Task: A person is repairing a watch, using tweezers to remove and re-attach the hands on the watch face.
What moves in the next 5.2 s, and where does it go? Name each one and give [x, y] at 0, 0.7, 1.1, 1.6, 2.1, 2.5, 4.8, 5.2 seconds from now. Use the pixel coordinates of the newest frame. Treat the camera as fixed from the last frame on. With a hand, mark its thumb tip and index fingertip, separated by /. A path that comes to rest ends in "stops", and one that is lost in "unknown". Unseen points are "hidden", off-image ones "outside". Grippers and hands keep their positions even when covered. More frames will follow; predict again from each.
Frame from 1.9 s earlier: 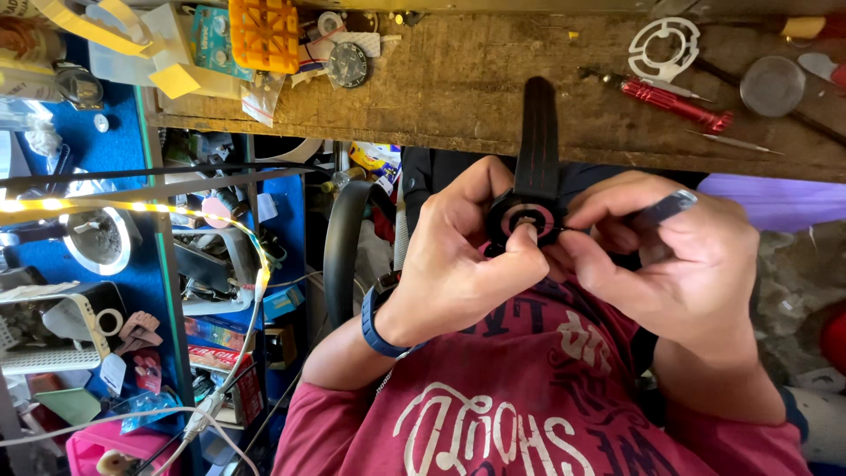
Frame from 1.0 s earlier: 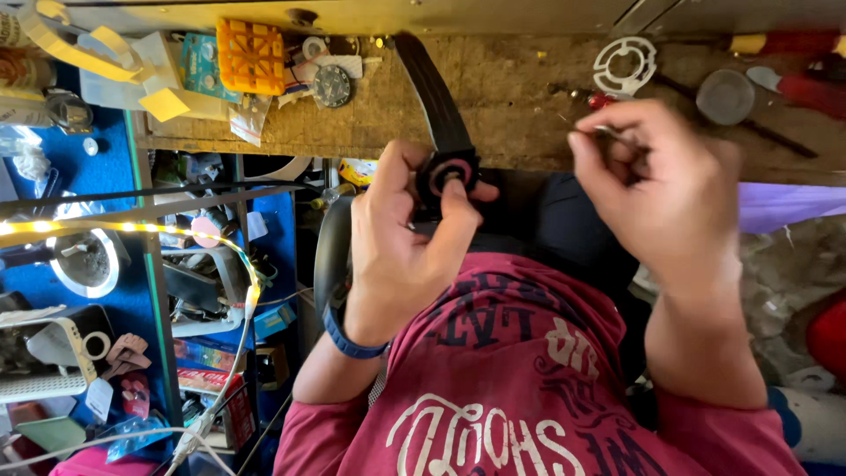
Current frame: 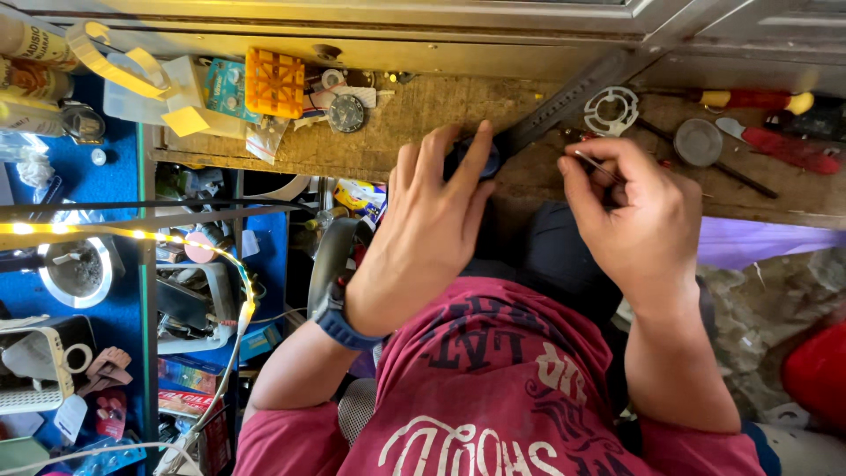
black watch case with strap: [478, 156] [490, 161] [487, 158] [487, 154] [516, 111] [626, 113] [739, 133] [739, 133]
black watch dial with hands: [481, 157] [489, 162] [484, 159] [485, 155] [483, 155] hidden [499, 154] [496, 158]
metal tweezers: [595, 165] [542, 170] [543, 163] [547, 158] [607, 154] [715, 169] hidden [801, 229]
left hand: [488, 187]/[489, 126] [494, 191]/[478, 106] [490, 191]/[478, 105] [493, 185]/[478, 128] [468, 141]/[486, 83] [544, 156]/[588, 93] [501, 171]/[500, 135] [502, 177]/[493, 132]
right hand: [569, 160]/[580, 155] [535, 163]/[523, 119] [535, 157]/[526, 122] [533, 150]/[534, 118] [600, 128]/[595, 91] [647, 133]/[707, 115] unknown

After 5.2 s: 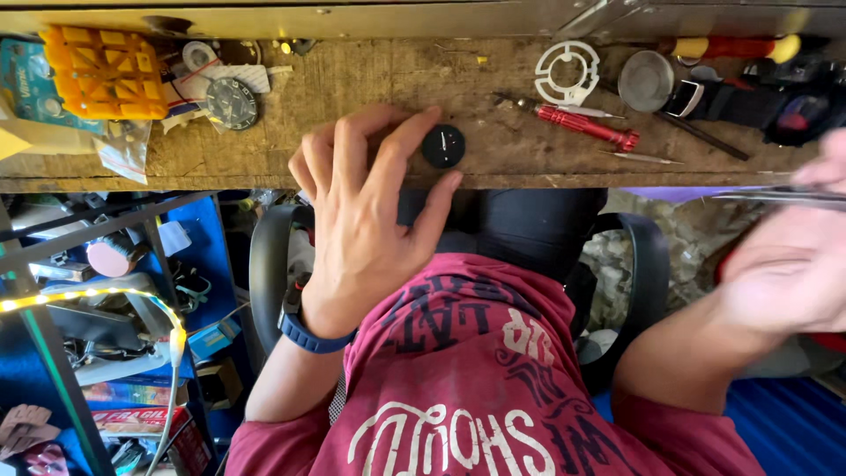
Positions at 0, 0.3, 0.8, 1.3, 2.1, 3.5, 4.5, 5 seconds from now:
metal tweezers: [787, 197] [682, 203] [610, 182] [556, 166] [543, 174] [761, 160] [533, 198] [516, 199]
thin metal pin tool: [645, 157] [645, 157] [645, 157] [645, 157] [645, 157] [645, 157] [489, 163] [477, 157]
left hand: [453, 172]/[436, 114] [450, 176]/[435, 124] [440, 171]/[427, 126] [434, 171]/[427, 129] [437, 168]/[430, 134] [436, 165]/[426, 126] [427, 164]/[432, 145] [427, 164]/[432, 145]
right hand: outside/[813, 178] [631, 187]/[666, 183] [562, 169]/[586, 158] [500, 168]/[540, 154] [487, 164]/[522, 159] [739, 159]/[708, 135] [500, 162]/[501, 162] [485, 154]/[487, 158]

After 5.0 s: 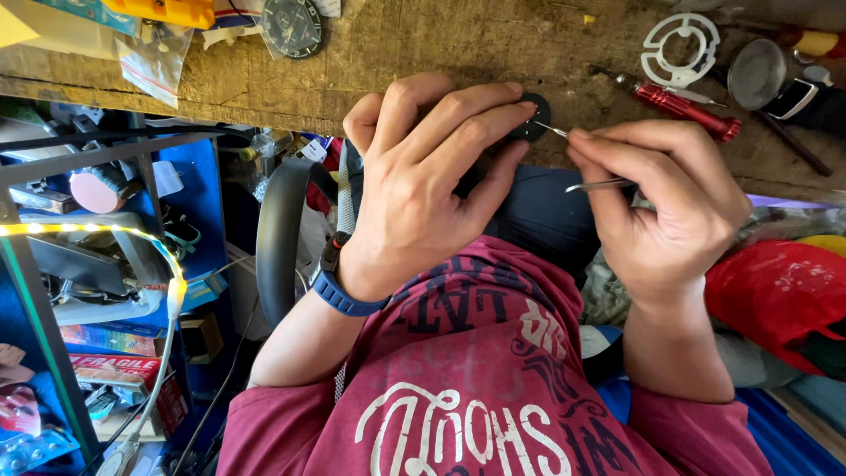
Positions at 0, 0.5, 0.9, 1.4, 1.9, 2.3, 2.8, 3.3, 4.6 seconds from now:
metal tweezers: [601, 185] [597, 188] [593, 186] [597, 179] [597, 179] [596, 180] [599, 174] [603, 167] [613, 161]

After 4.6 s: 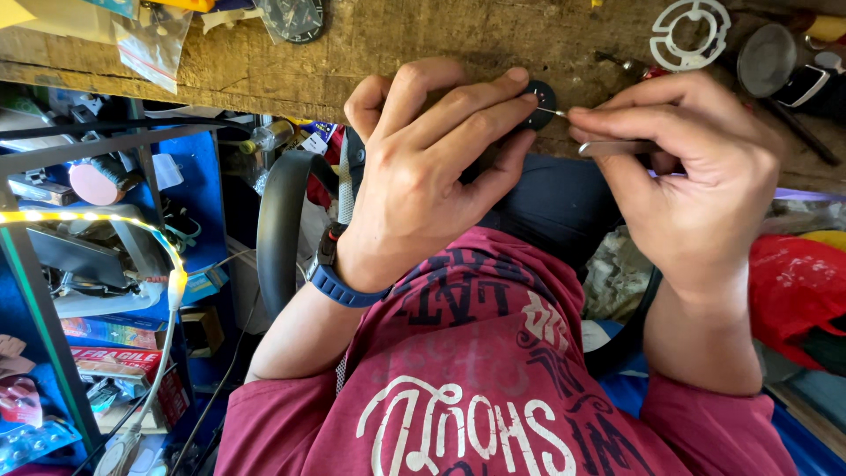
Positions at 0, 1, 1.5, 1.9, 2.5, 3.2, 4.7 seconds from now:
metal tweezers: [619, 148] [625, 137] [624, 136] [626, 135] [629, 147] [668, 153] [672, 160]
thin metal pin tool: [560, 114] [560, 114] [560, 114] [561, 113] [567, 115] [602, 113] [607, 109]
left hand: [529, 119]/[536, 104] [529, 119]/[538, 105] [530, 119]/[538, 100] [533, 120]/[538, 100] [525, 118]/[542, 87] [542, 125]/[531, 66] [547, 132]/[540, 69]
right hand: [594, 115]/[579, 111] [576, 113]/[581, 110] [577, 113]/[579, 109] [583, 109]/[580, 108] [586, 115]/[588, 107] [606, 109]/[621, 107] [608, 104]/[629, 101]

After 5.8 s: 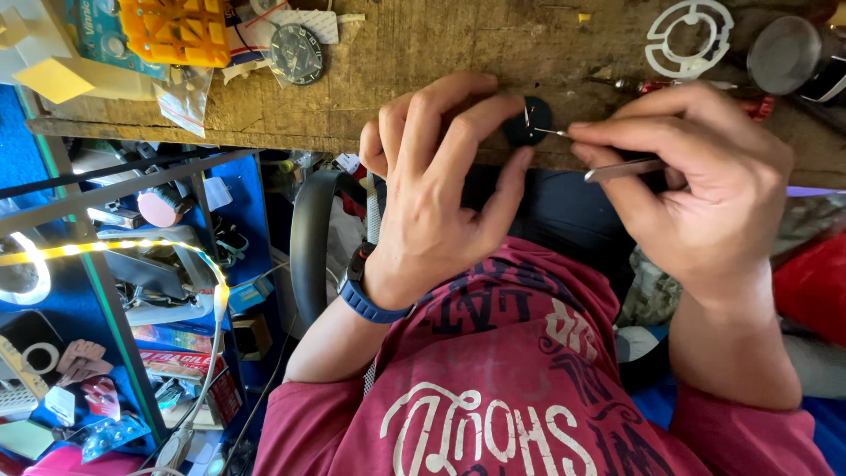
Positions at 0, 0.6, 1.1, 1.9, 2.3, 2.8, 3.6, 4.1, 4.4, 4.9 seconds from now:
metal tweezers: [625, 169] [608, 167] [585, 165] outside outside [819, 105] [728, 116] stops
small silver screwdriver: hidden hidden hidden [699, 84] [699, 84] [685, 113] [667, 152] [650, 147] [599, 134] [581, 130]
left hand: [524, 148]/[521, 106] [515, 136]/[523, 105] [518, 136]/[523, 124] [521, 134]/[528, 127] [528, 132]/[539, 124] [528, 132]/[536, 124] [521, 139]/[524, 126] stops
right hand: [575, 129]/[584, 124] [581, 127]/[579, 121] [587, 113]/[573, 115] [842, 53]/outside outside [688, 92]/[712, 71] [690, 171]/[733, 163] [640, 145]/[651, 146] [608, 130]/[600, 129] [588, 129]/[586, 122]

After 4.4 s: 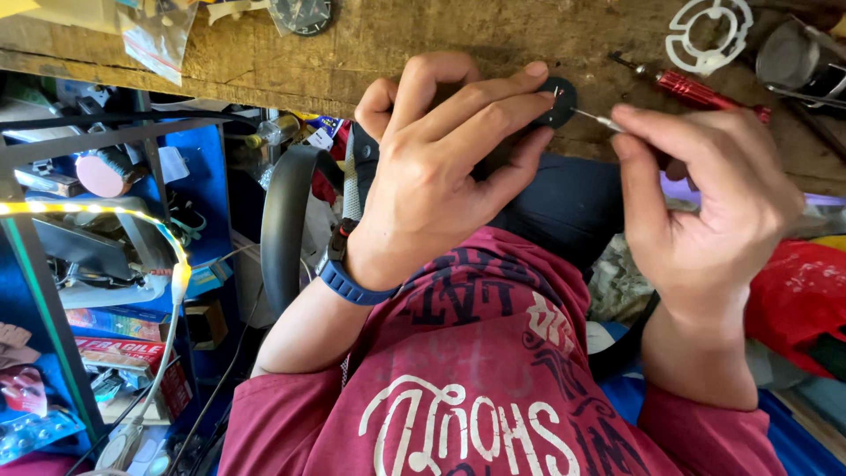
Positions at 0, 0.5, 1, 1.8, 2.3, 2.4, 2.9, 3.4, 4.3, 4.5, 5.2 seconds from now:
small silver screwdriver: [609, 123] [591, 118] [588, 117] [586, 114] stops
right hand: [630, 116]/[622, 115] [609, 114]/[607, 106] [600, 106]/[602, 106] [592, 99]/[603, 108] [595, 105]/[600, 105] [592, 104]/[600, 105] [595, 96]/[602, 104] [593, 94]/[602, 102] [594, 101]/[606, 103] [590, 102]/[605, 108] [598, 99]/[603, 104]

